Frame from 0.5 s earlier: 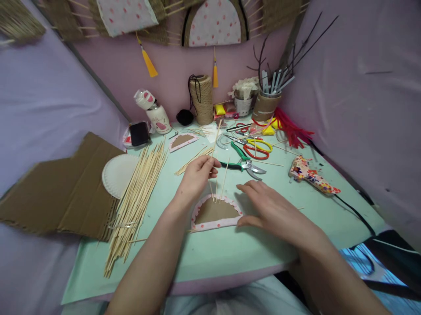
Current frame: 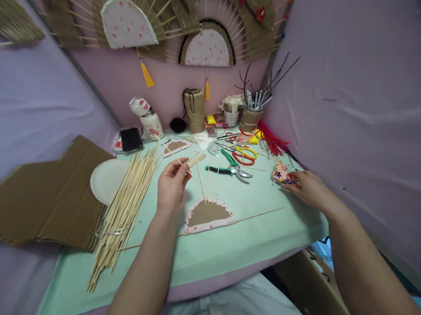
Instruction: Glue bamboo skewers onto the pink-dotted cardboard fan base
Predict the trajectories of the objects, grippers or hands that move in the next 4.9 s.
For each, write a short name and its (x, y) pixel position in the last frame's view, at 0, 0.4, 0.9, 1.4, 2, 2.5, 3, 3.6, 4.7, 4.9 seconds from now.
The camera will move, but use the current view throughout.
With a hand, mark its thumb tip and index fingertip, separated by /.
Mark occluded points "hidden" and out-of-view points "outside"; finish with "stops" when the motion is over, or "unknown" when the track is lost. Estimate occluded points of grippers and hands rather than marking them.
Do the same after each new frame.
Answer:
floral hot glue gun: (285, 177) (287, 174) (259, 197) (227, 204) (223, 204) (224, 203) (226, 200) (226, 199) (228, 197) (229, 196)
bamboo skewer: (179, 162) (166, 162) (171, 163) (164, 157) stops
left hand: (191, 163)/(188, 160) (179, 163)/(178, 162) (183, 165)/(182, 164) stops
right hand: (283, 183)/(289, 176) (284, 178)/(289, 175) (254, 205)/(265, 213) (230, 214)/(242, 220) (225, 212)/(243, 217) (226, 211)/(245, 216) (229, 208)/(244, 214) (230, 207)/(245, 212) stops

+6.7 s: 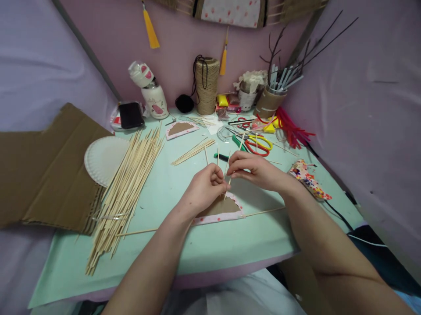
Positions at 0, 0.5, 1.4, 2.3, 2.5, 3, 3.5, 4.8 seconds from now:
left hand: (230, 184)/(223, 179) (223, 216)/(231, 217) (219, 215)/(228, 212) (219, 215)/(230, 210) (219, 215)/(229, 209) (219, 217)/(228, 213) (223, 215)/(230, 211) (222, 212)/(225, 219)
right hand: (230, 174)/(229, 177) (229, 175)/(231, 180) (229, 176)/(230, 181) (229, 181)/(229, 181) stops

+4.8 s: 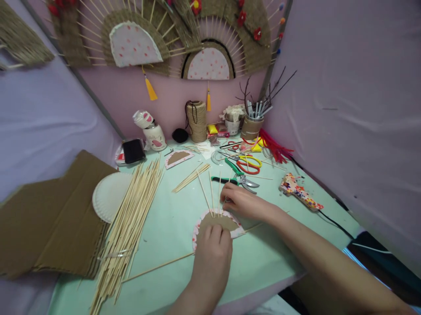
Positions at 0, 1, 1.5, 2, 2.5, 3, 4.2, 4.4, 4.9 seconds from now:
left hand: (225, 235)/(228, 243) (226, 235)/(231, 236) stops

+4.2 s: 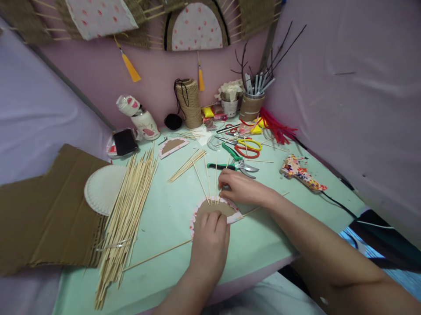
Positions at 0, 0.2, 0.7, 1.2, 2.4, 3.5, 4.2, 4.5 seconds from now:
left hand: (223, 221)/(229, 222) (224, 221)/(229, 223) (224, 222)/(229, 222) (224, 223)/(231, 223) (218, 227)/(227, 219) stops
right hand: (224, 192)/(222, 191) (224, 192)/(222, 192) (224, 191)/(218, 189) (224, 191)/(219, 186) (223, 182)/(219, 180) (234, 170)/(232, 169) (230, 182)/(229, 182) (230, 182)/(229, 183)

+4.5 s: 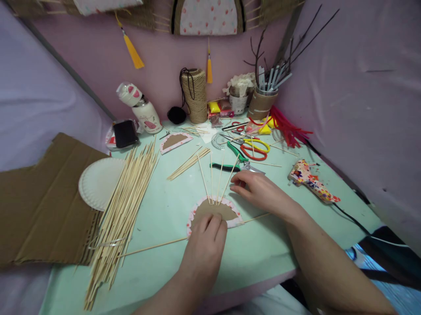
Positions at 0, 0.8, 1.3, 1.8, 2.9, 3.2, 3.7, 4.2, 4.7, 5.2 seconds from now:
left hand: (218, 235)/(227, 225) (217, 236)/(229, 225) (225, 242)/(233, 232) (221, 231)/(230, 219) (220, 228)/(226, 219) (220, 228)/(226, 219) (219, 230)/(227, 220) (219, 230)/(227, 219) (178, 160)/(178, 164) (182, 155)/(178, 153)
right hand: (234, 186)/(232, 186) (250, 162)/(250, 166) (250, 162)/(249, 166) (228, 190)/(231, 193) (226, 193)/(228, 198) (225, 193)/(228, 197) (225, 194)/(229, 197) (227, 186)/(234, 191) (231, 183)/(237, 189) (233, 180)/(239, 187)

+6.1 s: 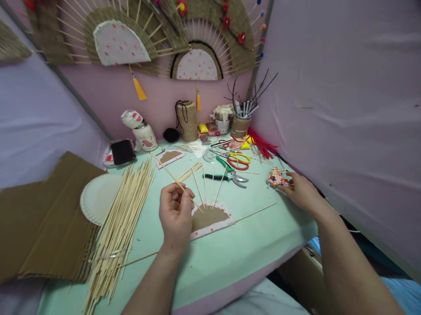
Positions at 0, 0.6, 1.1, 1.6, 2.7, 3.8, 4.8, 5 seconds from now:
floral hot glue gun: (282, 179) (289, 177) (303, 180) (253, 201) (236, 201) (229, 201) stops
bamboo skewer: (182, 187) (179, 190) (175, 183) (191, 202) (227, 244) stops
left hand: (188, 190)/(184, 189) (185, 191)/(182, 191) (186, 192)/(183, 192) (190, 190)/(191, 189) (215, 231)/(221, 222) (215, 231)/(220, 229) (214, 231)/(220, 236) (215, 231)/(220, 235)
right hand: (277, 184)/(285, 174) (285, 182)/(288, 177) (291, 189)/(294, 193) (250, 209)/(258, 224) (231, 210)/(249, 221) (225, 209)/(245, 218) stops

